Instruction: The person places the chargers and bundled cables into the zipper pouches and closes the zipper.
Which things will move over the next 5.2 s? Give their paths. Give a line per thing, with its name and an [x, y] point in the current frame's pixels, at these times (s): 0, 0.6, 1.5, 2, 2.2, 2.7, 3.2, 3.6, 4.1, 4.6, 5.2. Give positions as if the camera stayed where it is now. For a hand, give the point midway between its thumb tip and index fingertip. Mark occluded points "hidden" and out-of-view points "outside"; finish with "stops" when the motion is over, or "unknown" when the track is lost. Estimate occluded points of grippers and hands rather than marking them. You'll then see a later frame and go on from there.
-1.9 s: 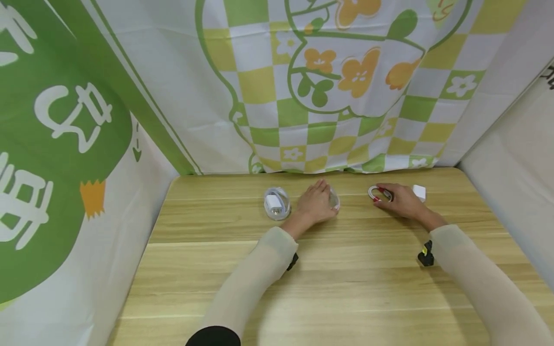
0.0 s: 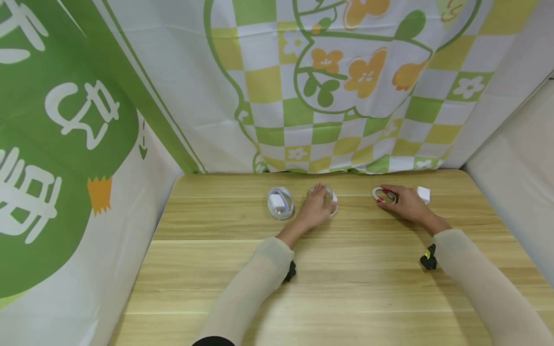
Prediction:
coiled white cable with red ties: [384, 196] [385, 195] [384, 195] [384, 196] [384, 196] [385, 196] [383, 195] [377, 195] [370, 192] [358, 192] [348, 194]
left hand: [321, 192] [319, 191] [315, 194] [309, 194] stops
right hand: [369, 194] [369, 194] [370, 194] [370, 194] [370, 194] [370, 194] [369, 194] [363, 193] [358, 192] [347, 192] [337, 194]

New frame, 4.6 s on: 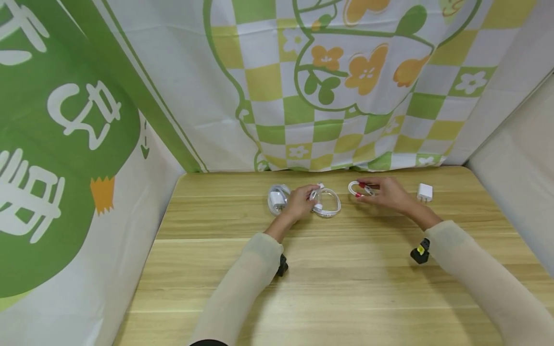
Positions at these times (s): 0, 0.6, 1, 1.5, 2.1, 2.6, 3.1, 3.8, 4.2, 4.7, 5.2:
coiled white cable with red ties: [360, 189] [349, 192] [343, 194] [334, 198] [328, 200] stops
left hand: [310, 193] [311, 193] [311, 193] [310, 193] [310, 192] [309, 193] [310, 193] [309, 193] [305, 191] [302, 192] [299, 189]
right hand: [349, 190] [338, 192] [331, 195] [324, 198] [317, 200] stops

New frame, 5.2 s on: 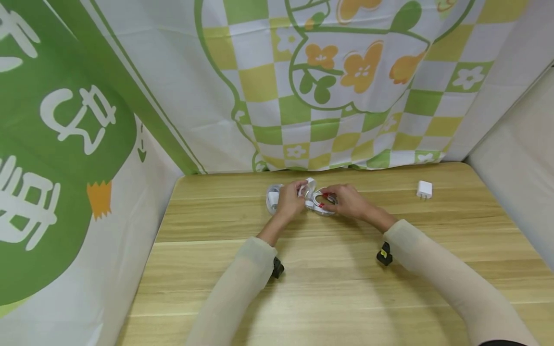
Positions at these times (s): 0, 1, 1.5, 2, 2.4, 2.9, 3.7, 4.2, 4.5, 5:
right hand: [313, 199] [317, 197] [328, 192] [341, 189] [351, 186] [363, 184] [385, 184] [394, 185] [398, 186] [401, 188]

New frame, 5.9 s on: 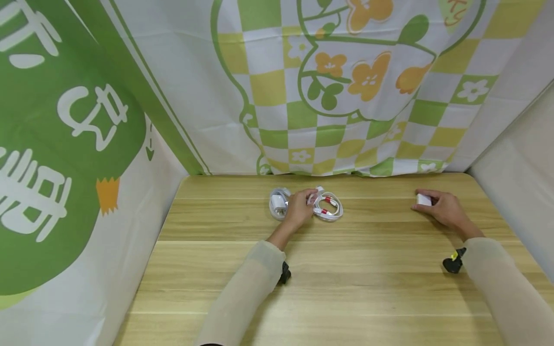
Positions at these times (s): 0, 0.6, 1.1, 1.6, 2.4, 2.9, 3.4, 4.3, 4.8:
white wall charger: [424, 200] [422, 201] [417, 201] [407, 198] [394, 197] [384, 197] [375, 197] [361, 196] [351, 196]
right hand: [402, 198] [400, 201] [396, 202] [387, 198] [375, 197] [365, 197] [357, 198] [343, 197] [333, 198]

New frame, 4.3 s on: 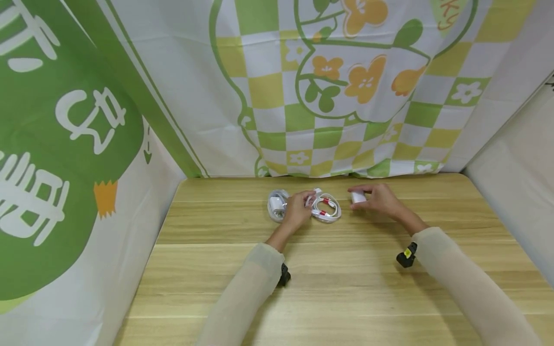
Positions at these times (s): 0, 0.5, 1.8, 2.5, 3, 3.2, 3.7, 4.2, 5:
white wall charger: [358, 197] [349, 197] [330, 201] stops
right hand: [341, 199] [331, 199] [312, 203] [317, 197] [322, 198] [322, 198] [323, 198] [325, 196] [326, 190]

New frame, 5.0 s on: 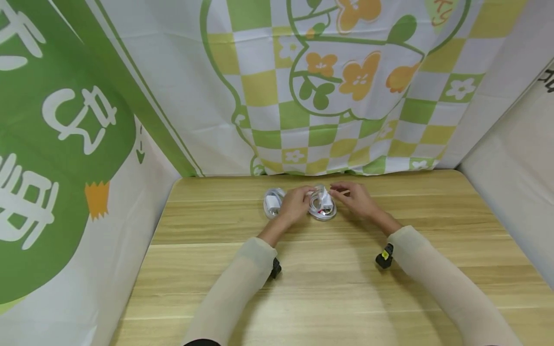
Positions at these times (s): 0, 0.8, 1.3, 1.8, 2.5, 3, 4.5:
left hand: [305, 191] [309, 193] [310, 195] [308, 197] [304, 203] [307, 200] [310, 200]

